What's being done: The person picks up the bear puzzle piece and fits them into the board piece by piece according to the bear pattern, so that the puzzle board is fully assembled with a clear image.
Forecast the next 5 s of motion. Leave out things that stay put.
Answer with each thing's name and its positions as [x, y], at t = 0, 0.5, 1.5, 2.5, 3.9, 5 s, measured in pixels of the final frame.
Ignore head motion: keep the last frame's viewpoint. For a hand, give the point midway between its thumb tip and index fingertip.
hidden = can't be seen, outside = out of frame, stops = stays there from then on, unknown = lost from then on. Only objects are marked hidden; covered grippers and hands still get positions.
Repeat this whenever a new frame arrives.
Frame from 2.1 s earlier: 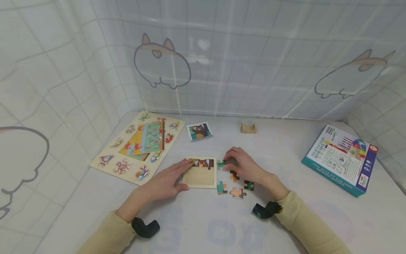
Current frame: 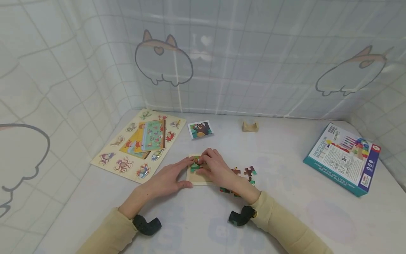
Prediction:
right hand: [191, 170] [191, 171] [197, 162] [201, 161] [225, 160] [233, 176]

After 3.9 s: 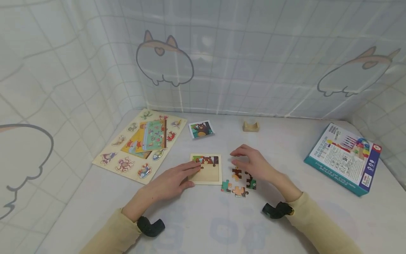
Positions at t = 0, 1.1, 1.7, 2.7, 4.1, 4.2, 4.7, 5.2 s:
brown and orange puzzle piece: [237, 174] [237, 173] [236, 172] [236, 171] [206, 165] stops
right hand: [226, 160] [234, 176] [234, 175] [234, 174] [205, 165] [204, 165] [204, 168] [203, 169]

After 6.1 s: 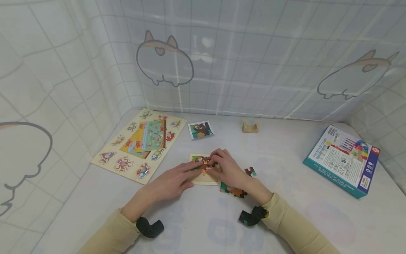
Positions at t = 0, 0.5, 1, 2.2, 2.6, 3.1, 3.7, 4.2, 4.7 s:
right hand: [202, 171] [203, 171] [205, 167] [220, 162] [243, 166] [248, 172] stops

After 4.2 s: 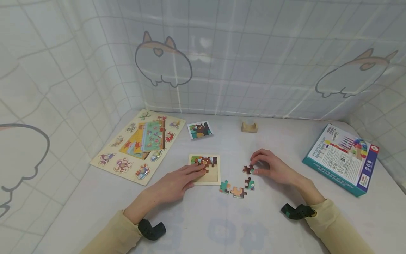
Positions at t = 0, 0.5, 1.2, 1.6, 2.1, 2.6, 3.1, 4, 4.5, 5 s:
dark brown and teal puzzle piece: [248, 169] [247, 168] [224, 164] [213, 162] [212, 166] [212, 166] [212, 167] [214, 166] stops
right hand: [247, 171] [247, 169] [223, 166] [211, 166] [210, 169] [211, 170] [211, 171] [212, 171] [220, 175] [223, 191]

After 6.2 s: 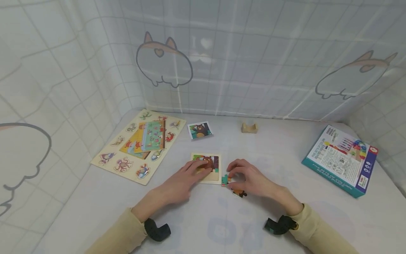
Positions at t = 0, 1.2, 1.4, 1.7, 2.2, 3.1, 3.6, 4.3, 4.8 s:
teal and orange corner puzzle piece: [226, 180] [207, 170] [203, 171] [200, 171] [200, 171] [202, 171] stops
right hand: [224, 186] [203, 176] [199, 177] [197, 177] [197, 175] [205, 168] [206, 166] [207, 165] [212, 166]

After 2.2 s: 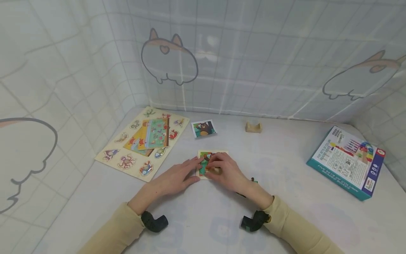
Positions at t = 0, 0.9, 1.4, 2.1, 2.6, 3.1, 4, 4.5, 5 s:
mostly orange puzzle piece: [243, 192] [243, 192] [243, 192] [243, 192] [243, 192] [243, 192] [241, 187] [240, 183] [240, 182]
right hand: [201, 174] [209, 167] [210, 165] [211, 164] [216, 165] [236, 176] [239, 193] [237, 187] [237, 187]

